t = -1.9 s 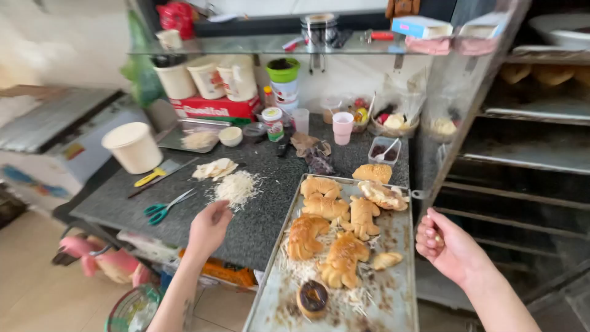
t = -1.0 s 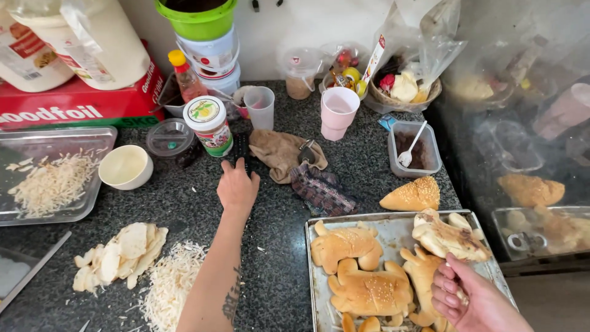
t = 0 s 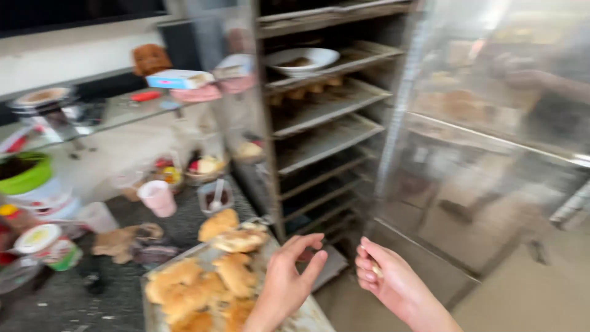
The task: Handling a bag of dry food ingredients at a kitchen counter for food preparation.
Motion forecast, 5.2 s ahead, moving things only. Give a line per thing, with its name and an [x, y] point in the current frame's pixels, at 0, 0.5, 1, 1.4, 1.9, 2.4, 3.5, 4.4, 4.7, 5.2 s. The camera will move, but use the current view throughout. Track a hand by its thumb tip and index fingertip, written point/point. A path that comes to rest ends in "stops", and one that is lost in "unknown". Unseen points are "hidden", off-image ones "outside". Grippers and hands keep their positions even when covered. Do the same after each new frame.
small handful of pale food slices: [377, 270] [508, 269] outside outside outside outside outside outside outside outside
left hand: [321, 256]/[322, 239] [420, 181]/[422, 180] [510, 154]/[514, 153] outside outside outside outside outside outside outside
right hand: [366, 241]/[366, 256] [426, 179]/[416, 185] [528, 151]/[518, 161] outside outside outside outside outside outside outside

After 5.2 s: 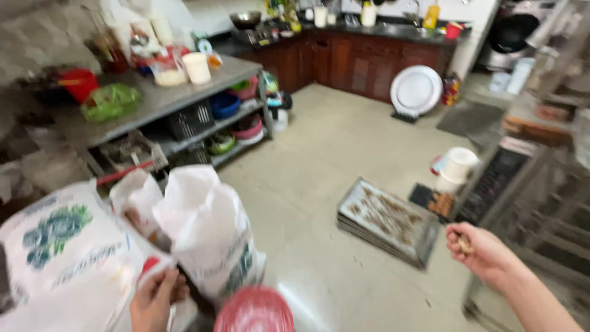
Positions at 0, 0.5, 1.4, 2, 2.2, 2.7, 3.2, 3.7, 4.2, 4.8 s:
small handful of pale food slices: [464, 243] [397, 147] [287, 86] [228, 54] [200, 53] [177, 59] [159, 62] [156, 69] stops
left hand: [169, 274]/[176, 275] [215, 149]/[217, 151] [161, 107]/[162, 109] [162, 72]/[162, 72] [157, 69]/[157, 71] [160, 73]/[161, 76] [150, 68]/[152, 70] stops
right hand: [453, 227]/[452, 233] [390, 136]/[391, 138] [283, 81]/[283, 81] [223, 51]/[225, 50] [194, 49]/[194, 51] [170, 56]/[170, 58] [151, 60]/[151, 62] [156, 70]/[154, 73] [158, 75]/[156, 76] [155, 69]/[154, 71]

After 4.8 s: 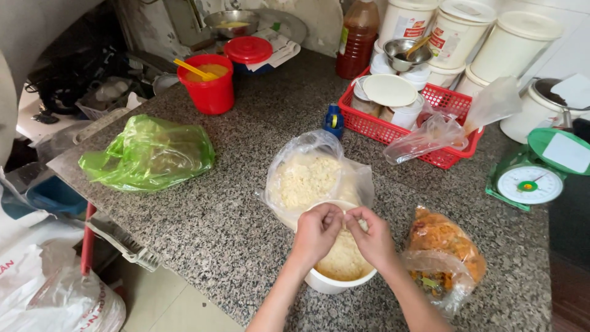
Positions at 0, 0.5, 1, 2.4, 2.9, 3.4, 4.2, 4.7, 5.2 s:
left hand: [342, 220]/[343, 217] [339, 217]/[339, 219] [338, 218]/[338, 220] [342, 220]/[342, 217] [341, 221]/[341, 217] [338, 219]/[336, 218] [333, 213]/[337, 215] [344, 222]/[344, 217] [330, 205]/[335, 206]
right hand: [346, 217]/[343, 217] [346, 218]/[345, 217] [345, 218]/[344, 218] [346, 216]/[343, 216] [345, 219]/[342, 218] [347, 213]/[343, 212] [361, 204]/[347, 206] [347, 210]/[334, 203] [354, 212]/[342, 205]

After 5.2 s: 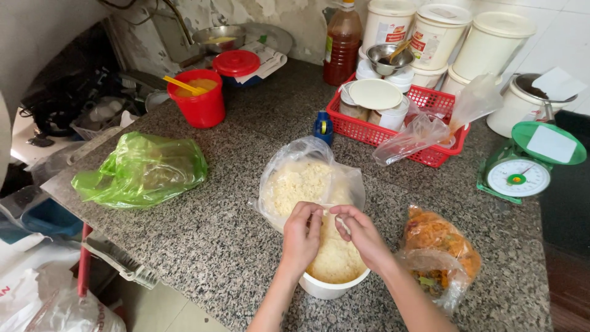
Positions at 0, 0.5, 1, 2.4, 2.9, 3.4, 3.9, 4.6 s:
left hand: [318, 212]/[324, 213] [325, 219]/[326, 220] [314, 212]/[316, 217] [326, 226]/[327, 225] [329, 224]/[329, 224] [330, 223]/[330, 223] stops
right hand: [344, 218]/[331, 212] [335, 216]/[330, 216] [339, 217]/[336, 216] [334, 222]/[329, 225] [336, 217]/[332, 220] [335, 216]/[330, 219] [337, 215]/[332, 220] [356, 202]/[339, 202]

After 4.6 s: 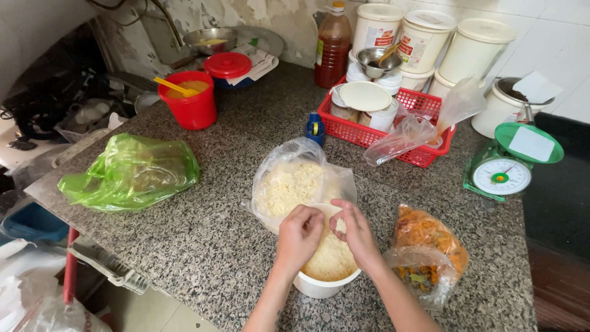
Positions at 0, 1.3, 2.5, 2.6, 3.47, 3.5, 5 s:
right hand: [349, 202]/[331, 201] [329, 221]/[323, 221] [337, 211]/[330, 214] [332, 211]/[327, 215] [348, 204]/[336, 198] [348, 204]/[337, 197] [331, 220]/[326, 215]

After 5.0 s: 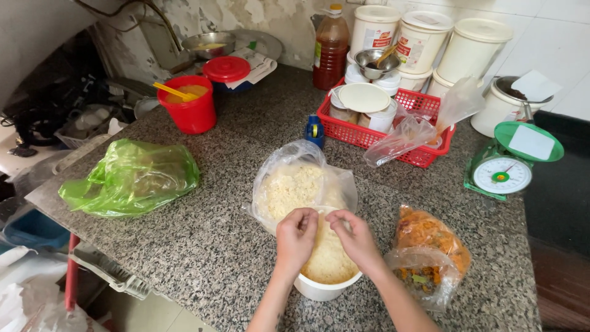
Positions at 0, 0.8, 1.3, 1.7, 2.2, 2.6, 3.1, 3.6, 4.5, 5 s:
small handful of pale food slices: [332, 219] [328, 217] [346, 212] [337, 217] [342, 211] [344, 215] [329, 215] [336, 212] [337, 221] [334, 228]
left hand: [315, 218]/[317, 215] [321, 220]/[322, 221] [306, 211]/[309, 210] [326, 224]/[326, 220] [317, 220]/[317, 219] [316, 215]/[319, 215] [322, 219]/[324, 219] [319, 220]/[319, 218] [313, 215]/[318, 217] [326, 226]/[329, 225]
right hand: [331, 222]/[326, 217] [329, 217]/[325, 217] [345, 207]/[340, 205] [334, 211]/[331, 208] [345, 208]/[339, 207] [344, 208]/[335, 210] [330, 215]/[326, 209] [337, 210]/[332, 209] [345, 206]/[328, 207] [334, 212]/[321, 206]

